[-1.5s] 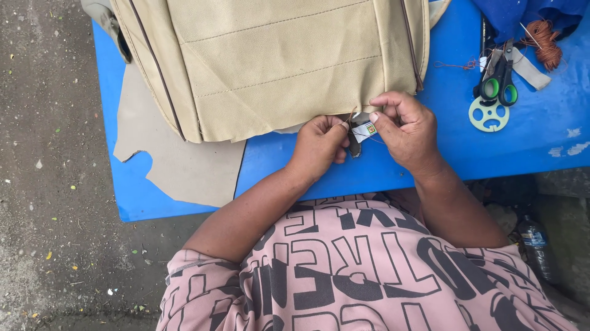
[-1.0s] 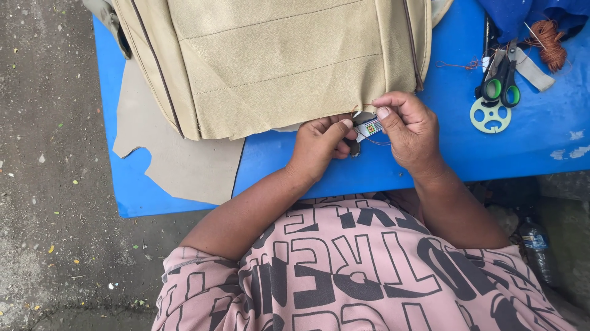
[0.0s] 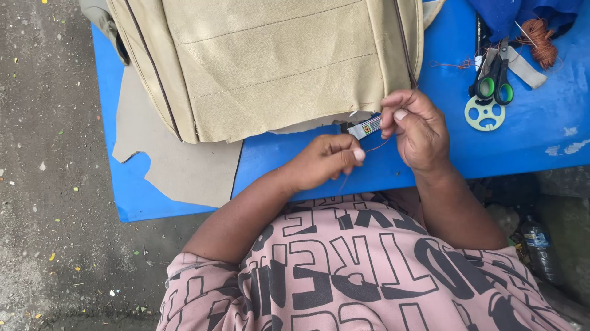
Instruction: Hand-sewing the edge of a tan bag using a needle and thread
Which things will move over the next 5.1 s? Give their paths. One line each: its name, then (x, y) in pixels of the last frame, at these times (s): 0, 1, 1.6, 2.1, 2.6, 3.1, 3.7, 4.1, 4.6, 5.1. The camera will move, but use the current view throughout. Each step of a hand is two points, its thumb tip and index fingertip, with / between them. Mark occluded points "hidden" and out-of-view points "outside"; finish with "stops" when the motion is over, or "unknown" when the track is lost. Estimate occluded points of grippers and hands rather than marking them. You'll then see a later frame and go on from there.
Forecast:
tan leather bag: (273, 64) (268, 70) (267, 72) (267, 73) (270, 71) (270, 73) (269, 75) (271, 74) (273, 79) (274, 73)
sewing needle with thread: (345, 182) (266, 259) (240, 321) outside (372, 122) (351, 113) (345, 110) (336, 111) (346, 114) (338, 109)
left hand: (360, 156)/(363, 166) (337, 108)/(351, 120) (339, 114)/(343, 129) (339, 114)/(344, 129) (326, 112)/(335, 127) (329, 115)/(335, 129) (328, 114)/(334, 127) (328, 116)/(333, 128) (326, 118)/(332, 131) (327, 109)/(335, 119)
right hand: (400, 116)/(385, 98) (271, 249)/(253, 245) (250, 294)/(221, 304) (246, 328)/outside (382, 126)/(374, 124) (371, 109)/(362, 112) (367, 108)/(354, 110) (355, 110)/(342, 112) (360, 106)/(352, 110) (352, 103)/(345, 106)

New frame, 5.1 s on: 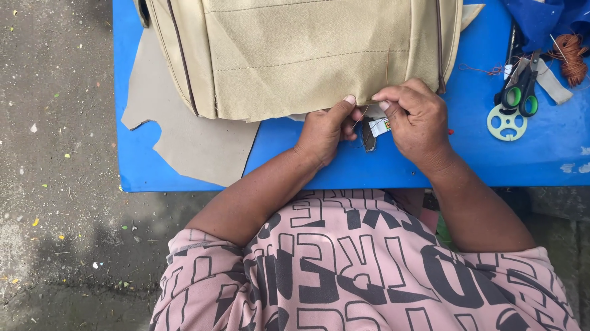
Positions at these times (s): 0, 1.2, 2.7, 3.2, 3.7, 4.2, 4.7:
sewing needle with thread: (367, 100) (347, 99) (443, 108) (357, 104) (355, 107) (342, 106) (349, 108)
left hand: (352, 100)/(359, 111) (355, 101)/(355, 117) (340, 101)/(348, 119) (336, 106)/(339, 123) (336, 108)/(338, 125) (331, 109)/(335, 123) (329, 108)/(335, 128)
right hand: (382, 96)/(375, 98) (364, 95)/(368, 85) (448, 117)/(446, 115) (380, 102)/(370, 102) (384, 106)/(372, 108) (362, 112)/(349, 111) (373, 106)/(357, 107)

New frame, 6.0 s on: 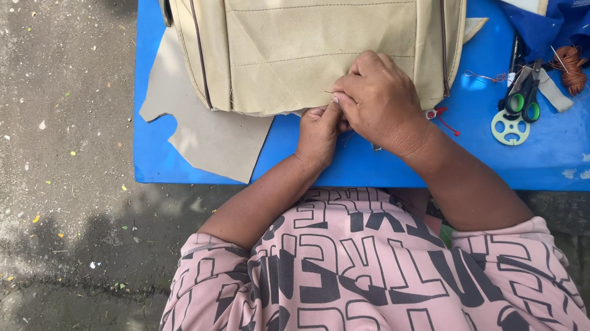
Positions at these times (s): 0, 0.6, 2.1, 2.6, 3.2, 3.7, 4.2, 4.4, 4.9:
tan leather bag: (319, 53) (322, 53) (346, 51) (346, 54) (346, 55) stops
sewing needle with thread: (332, 93) (256, 161) (428, 95) (399, 99) (383, 99) (378, 100) (369, 104) stops
left hand: (337, 95)/(341, 119) (339, 97)/(346, 109) (355, 98)/(360, 107) (364, 104)/(365, 114) (361, 107)/(363, 115) (361, 108)/(361, 116) (360, 108)/(361, 116) (353, 108)/(358, 120) (351, 107)/(359, 117)
right hand: (337, 92)/(338, 87) (259, 159)/(263, 160) (444, 90)/(437, 82) (423, 97)/(413, 96) (406, 93)/(398, 99) (402, 93)/(391, 99) (389, 94)/(378, 104) (386, 95)/(377, 102) (385, 93)/(377, 98)

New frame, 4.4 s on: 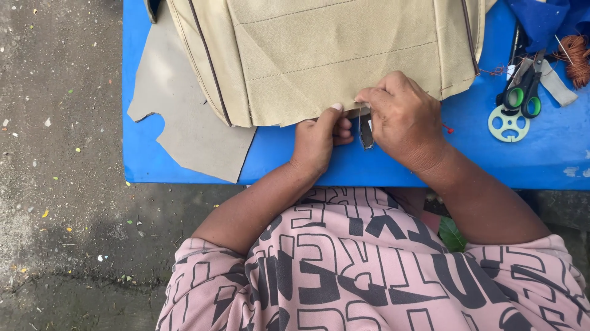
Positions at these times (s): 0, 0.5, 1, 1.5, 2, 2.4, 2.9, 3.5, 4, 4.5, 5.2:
sewing needle with thread: (355, 102) (358, 101) (354, 101) (351, 104) (333, 108) (247, 185) (240, 206) (380, 92) (349, 105) (343, 106) (342, 110)
left hand: (341, 106)/(348, 118) (339, 106)/(347, 116) (342, 103)/(350, 118) (343, 102)/(349, 118) (344, 105)/(347, 117) (344, 106)/(344, 123) (344, 104)/(344, 122) (317, 111)/(320, 122) (325, 111)/(324, 119) stops
right hand: (372, 94)/(363, 101) (372, 92)/(364, 97) (366, 92)/(361, 97) (367, 98)/(366, 93) (347, 99)/(346, 91) (256, 170)/(262, 167) (252, 197)/(247, 199) (380, 90)/(380, 89) (368, 100)/(365, 103) (365, 99)/(359, 106) (360, 102)/(353, 108)

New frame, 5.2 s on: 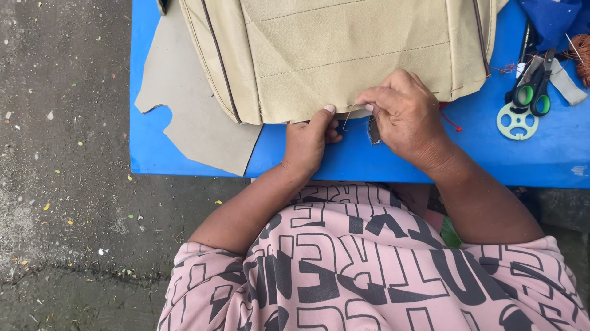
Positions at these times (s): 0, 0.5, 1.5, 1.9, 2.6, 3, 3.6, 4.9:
sewing needle with thread: (351, 106) (339, 108) (307, 110) (221, 199) (378, 49) (355, 88) (340, 108) (316, 111)
left hand: (331, 110)/(333, 117) (331, 104)/(338, 119) (328, 117)/(324, 122) (341, 109)/(338, 127) (323, 107)/(331, 117) (317, 112)/(319, 122) (324, 114)/(323, 119) (321, 111)/(324, 121)
right hand: (369, 97)/(362, 104) (347, 101)/(346, 102) (307, 110)/(317, 110) (231, 184)/(234, 186) (364, 70)/(358, 68) (369, 85)/(363, 86) (363, 99)/(356, 107) (329, 109)/(328, 109)

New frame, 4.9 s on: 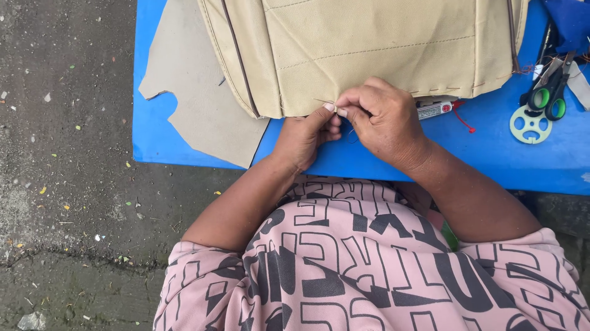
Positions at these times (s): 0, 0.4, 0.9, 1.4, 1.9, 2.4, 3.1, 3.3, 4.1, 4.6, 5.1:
sewing needle with thread: (329, 103) (328, 107) (301, 109) (234, 193) (342, 117) (336, 109) (326, 113) (332, 111) (313, 111) (221, 212) (238, 204)
left hand: (333, 104)/(335, 114) (331, 104)/(332, 110) (336, 98)/(336, 106) (342, 105)/(343, 112) (317, 102)/(326, 117) (316, 110)/(323, 122) (319, 115)/(321, 126) (314, 112)/(318, 127) (319, 109)/(325, 117) (328, 109)/(327, 119) (326, 112)/(320, 113)
right hand: (343, 102)/(342, 102) (357, 98)/(352, 105) (303, 111)/(311, 110) (247, 187)/(249, 191) (356, 118)/(345, 118) (361, 102)/(354, 108) (344, 105)/(336, 111) (354, 104)/(346, 110) (332, 107)/(326, 100) (227, 201)/(232, 199) (249, 191)/(250, 194)

